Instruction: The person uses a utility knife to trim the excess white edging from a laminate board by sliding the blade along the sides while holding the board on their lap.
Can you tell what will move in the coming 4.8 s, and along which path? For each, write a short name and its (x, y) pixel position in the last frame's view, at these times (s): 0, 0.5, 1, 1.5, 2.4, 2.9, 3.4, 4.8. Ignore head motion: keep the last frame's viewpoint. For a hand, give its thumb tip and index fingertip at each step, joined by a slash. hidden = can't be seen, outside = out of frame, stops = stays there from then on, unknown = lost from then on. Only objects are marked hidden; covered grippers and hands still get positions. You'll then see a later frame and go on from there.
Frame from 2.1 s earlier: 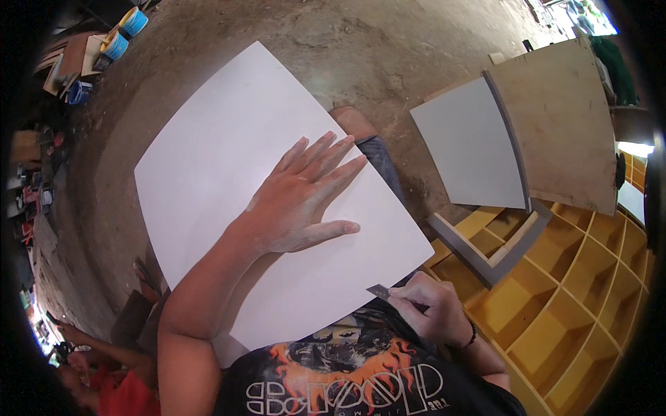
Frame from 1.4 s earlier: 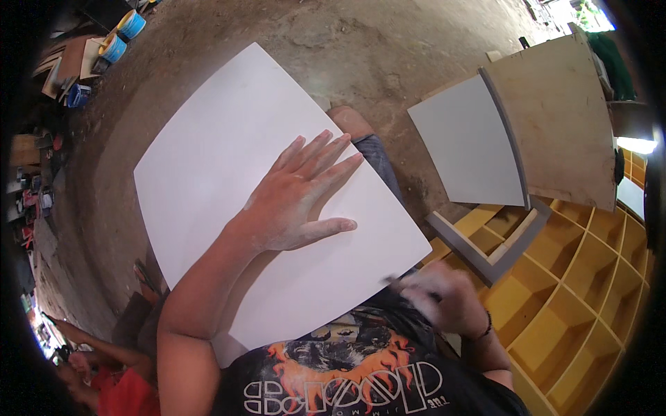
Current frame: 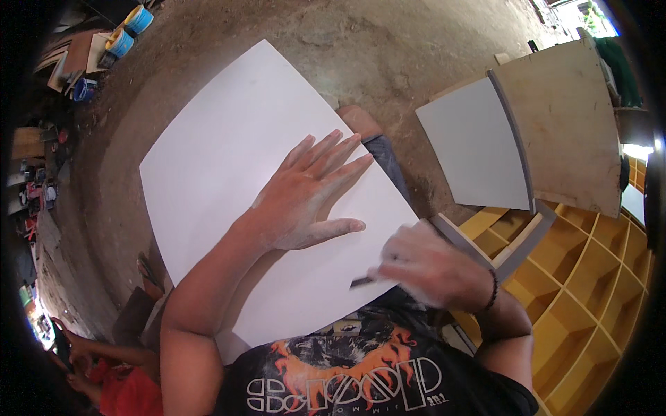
utility knife blade: (365, 281) (361, 287) (354, 295) (352, 289) (369, 288) (370, 298) (427, 239) (442, 259)
right hand: (399, 268)/(389, 266) (393, 268)/(386, 268) (383, 281)/(378, 277) (383, 277)/(369, 275) (391, 295)/(385, 286) (397, 287)/(393, 278) (441, 244)/(447, 235) (449, 271)/(451, 261)

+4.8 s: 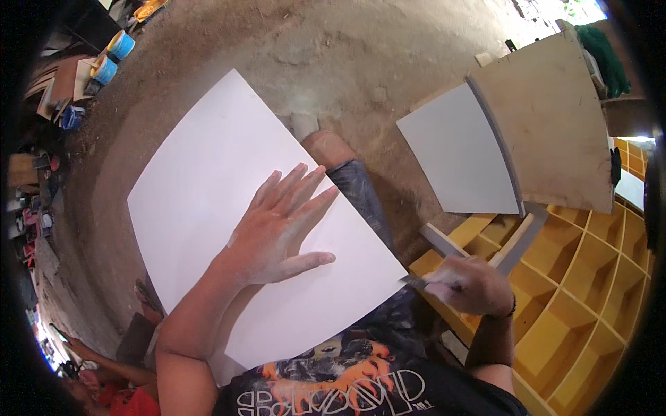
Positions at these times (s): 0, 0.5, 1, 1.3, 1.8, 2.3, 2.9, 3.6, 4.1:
utility knife blade: (417, 283) (414, 279) (414, 278) (401, 289) (454, 210) (433, 197) (389, 217) (300, 221) (297, 233)
left hand: (327, 264)/(331, 190) (329, 260)/(332, 191) (333, 260)/(334, 190) (333, 260)/(333, 190) (365, 315)/(394, 256) (356, 310)/(388, 263) (282, 216)/(287, 163) (183, 161)/(167, 146) (183, 160)/(165, 146)
right hand: (425, 295)/(427, 285) (419, 291)/(425, 280) (417, 297)/(423, 283) (416, 293)/(418, 281) (455, 227)/(455, 213) (439, 208)/(435, 193) (398, 223)/(399, 216) (319, 224)/(313, 214) (321, 235)/(310, 234)

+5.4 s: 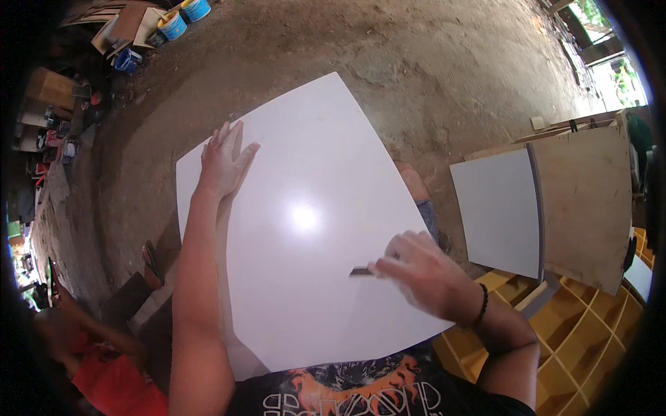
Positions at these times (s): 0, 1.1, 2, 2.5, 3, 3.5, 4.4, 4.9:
white laminate board: (315, 224) (315, 224) (308, 226) (296, 229) (295, 227) (300, 227) (293, 231) (287, 231)
utility knife blade: (365, 271) (362, 292) (396, 244) (395, 249) (383, 257) (290, 268) (272, 291) (326, 173)
left hand: (253, 146)/(237, 123) (252, 145)/(236, 123) (252, 198)/(233, 165) (253, 266)/(230, 218) (270, 286)/(243, 227) (233, 244)/(202, 207) (232, 243)/(203, 209) (311, 324)/(308, 266)
right hand: (391, 277)/(381, 277) (393, 281)/(378, 280) (409, 251)/(409, 243) (409, 256)/(409, 249) (400, 258)/(401, 254) (312, 274)/(297, 264) (295, 287)/(281, 278) (341, 176)/(339, 171)

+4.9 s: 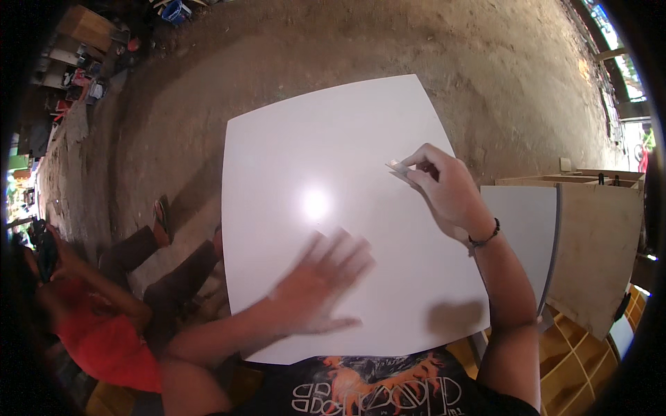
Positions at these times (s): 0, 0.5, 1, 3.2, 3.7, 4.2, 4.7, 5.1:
white laminate board: (349, 216) (353, 213) (350, 199) (393, 168) (382, 202) (399, 222) (414, 224) (398, 237)
utility knife blade: (400, 168) (463, 143) (457, 170) hidden (558, 262) (522, 239) (527, 272) (519, 272)
left hand: (352, 312)/(364, 254) (245, 132)/(232, 130) (222, 110)/(225, 116) (191, 8)/(214, 12) (345, 48)/(328, 56) (370, 95)/(350, 108) (374, 78)/(358, 85) (359, 105)/(340, 118)
right hand: (415, 174)/(412, 170) (464, 150)/(462, 139) (459, 149)/(463, 146) (421, 277)/(422, 262) (554, 267)/(558, 264) (525, 244)/(537, 231) (527, 277)/(541, 262) (519, 277)/(534, 264)

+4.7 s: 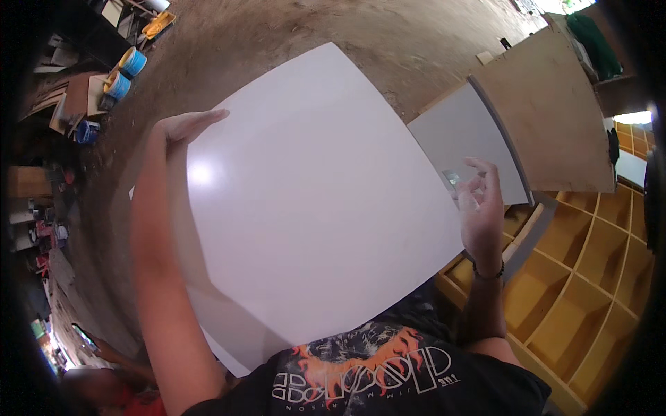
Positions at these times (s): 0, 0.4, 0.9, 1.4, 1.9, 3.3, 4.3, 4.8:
white laminate board: (307, 203) (309, 220) (317, 219) (317, 219) (306, 213) stops
utility knife blade: (454, 180) (448, 185) (444, 176) (435, 169) (431, 182) (400, 227) (407, 227) (402, 236)
left hand: (222, 110)/(225, 119) (231, 134)/(231, 152) (252, 141)/(241, 159) (248, 142)/(232, 154) (219, 114)/(191, 140) (383, 294)/(382, 207) (348, 222)/(366, 205) (347, 222)/(364, 206)
right hand: (458, 185)/(464, 162) (452, 189)/(460, 168) (449, 179)/(458, 161) (444, 170)/(444, 155) (435, 184)/(438, 167) (414, 229)/(410, 221) (423, 228)/(416, 221) (421, 235)/(412, 232)

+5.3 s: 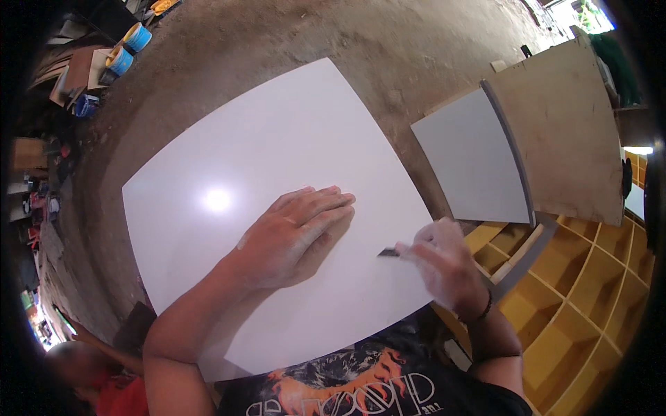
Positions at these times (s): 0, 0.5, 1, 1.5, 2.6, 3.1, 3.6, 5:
white laminate board: (285, 215) (284, 217) (283, 218) (284, 216) (282, 225) (283, 231) (287, 235) (293, 236)
utility knife blade: (391, 253) (381, 262) (373, 262) (365, 254) (356, 268) (384, 261) (436, 268) (393, 315)
left hand: (328, 235)/(348, 213) (329, 233)/(347, 213) (324, 235)/(346, 212) (325, 232)/(347, 210) (307, 198)/(309, 173) (308, 200)/(310, 177) (304, 200)/(306, 176) (306, 204)/(309, 189)
right hand: (418, 258)/(400, 250) (402, 264)/(389, 259) (395, 265)/(382, 261) (389, 253)/(378, 251) (374, 271)/(372, 266) (396, 269)/(392, 265) (437, 278)/(445, 266) (393, 331)/(392, 316)

